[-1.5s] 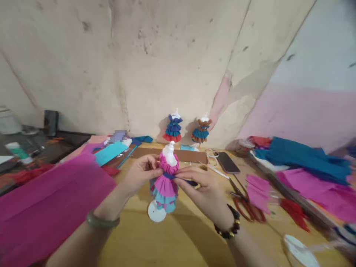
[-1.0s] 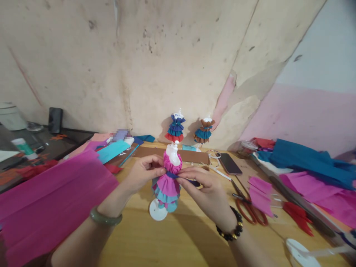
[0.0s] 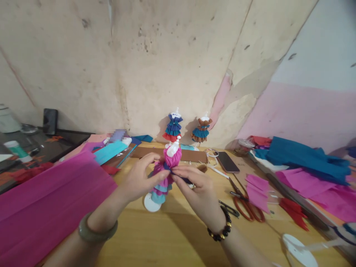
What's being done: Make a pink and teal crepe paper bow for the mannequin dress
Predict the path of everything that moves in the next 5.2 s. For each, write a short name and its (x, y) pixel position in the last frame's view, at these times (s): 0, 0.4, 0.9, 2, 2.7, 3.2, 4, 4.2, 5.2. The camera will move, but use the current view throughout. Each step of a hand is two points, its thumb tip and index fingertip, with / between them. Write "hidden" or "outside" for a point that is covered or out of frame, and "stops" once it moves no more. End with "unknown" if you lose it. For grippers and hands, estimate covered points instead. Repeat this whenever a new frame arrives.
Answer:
right hand: (175, 176)/(169, 175) (173, 177)/(166, 175) (173, 177)/(168, 177) (174, 175)/(169, 175) (175, 172)/(173, 174) (176, 169)/(174, 170) (179, 169)/(178, 172) (178, 169)/(177, 170) (173, 169)/(174, 163)

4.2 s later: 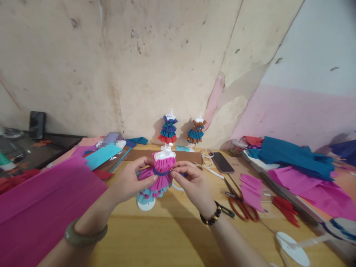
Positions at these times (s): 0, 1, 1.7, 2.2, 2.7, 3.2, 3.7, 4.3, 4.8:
left hand: (157, 175)/(159, 164) (157, 175)/(163, 165) (167, 177)/(161, 164) (157, 169)/(156, 158) (156, 172)/(157, 159) (154, 171)/(155, 156) (154, 173)/(158, 158) (158, 176)/(160, 158) (161, 174)/(162, 161)
right hand: (172, 172)/(171, 174) (168, 173)/(168, 166) (168, 172)/(174, 170) (166, 175)/(164, 172) (164, 175)/(163, 176) (162, 180)/(159, 179) (163, 175)/(161, 174) (165, 173)/(164, 172) (165, 173)/(165, 172)

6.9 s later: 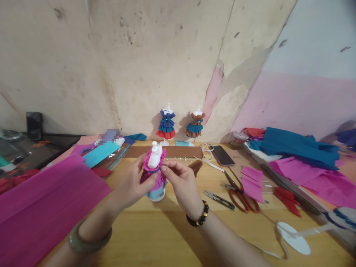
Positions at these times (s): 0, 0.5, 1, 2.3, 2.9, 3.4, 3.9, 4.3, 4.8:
mini mannequin in pink and teal paper dress: (154, 171) (153, 171) (152, 169) (150, 169) (160, 171) (161, 167) (166, 168) (165, 173) (163, 175)
left hand: (158, 171)/(160, 156) (158, 168)/(159, 156) (154, 166)/(154, 155) (158, 166)/(151, 150) (165, 177)/(161, 148) (167, 177)/(152, 146) (171, 183)/(155, 148) (163, 176)/(153, 144) (160, 174)/(156, 147)
right hand: (161, 168)/(161, 165) (159, 170)/(160, 167) (159, 171)/(156, 168) (162, 167)/(160, 162) (165, 166)/(167, 158) (166, 170)/(177, 152) unknown

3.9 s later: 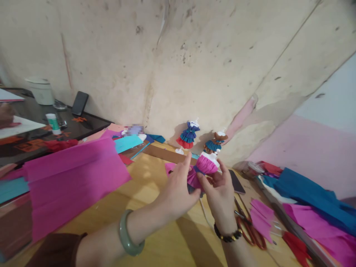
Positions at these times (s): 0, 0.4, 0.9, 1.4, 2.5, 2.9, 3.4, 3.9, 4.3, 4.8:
mini mannequin in pink and teal paper dress: (197, 173) (194, 176) (192, 178) (192, 179) (192, 180) (191, 180) (193, 180) (189, 178) stops
left hand: (198, 187)/(190, 152) (193, 178)/(188, 149) (191, 176)/(189, 152) (193, 176)/(191, 152) (192, 184)/(194, 167) (193, 172)/(193, 169) (192, 173)/(192, 168) (195, 170)/(192, 153) (194, 169)/(185, 144) (196, 171)/(179, 141)

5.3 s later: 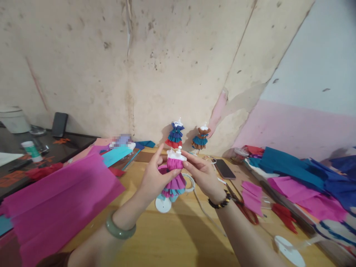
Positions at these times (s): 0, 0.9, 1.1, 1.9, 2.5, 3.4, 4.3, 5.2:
mini mannequin in pink and teal paper dress: (173, 176) (173, 182) (173, 186) (172, 173) (173, 173) (167, 163) (181, 175) (179, 172)
left hand: (180, 168)/(162, 144) (176, 165)/(160, 144) (173, 161)/(162, 147) (179, 168)/(159, 142) (178, 171)/(163, 144) (178, 179)/(182, 178) (189, 188)/(192, 176) (184, 186)/(191, 176)
right hand: (184, 163)/(180, 151) (187, 159)/(180, 150) (183, 163)/(179, 150) (182, 162)/(178, 154) (178, 165)/(176, 158) (187, 194)/(192, 150) (185, 202)/(183, 186) (184, 201)/(183, 167)

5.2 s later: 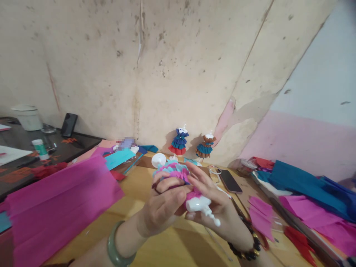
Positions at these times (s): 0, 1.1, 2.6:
mini mannequin in pink and teal paper dress: (181, 184) (173, 175) (176, 162)
left hand: (187, 200)/(195, 190) (175, 173)/(157, 148) (183, 157)/(173, 145)
right hand: (186, 217)/(186, 179) (174, 180)/(174, 157) (165, 189)/(163, 193)

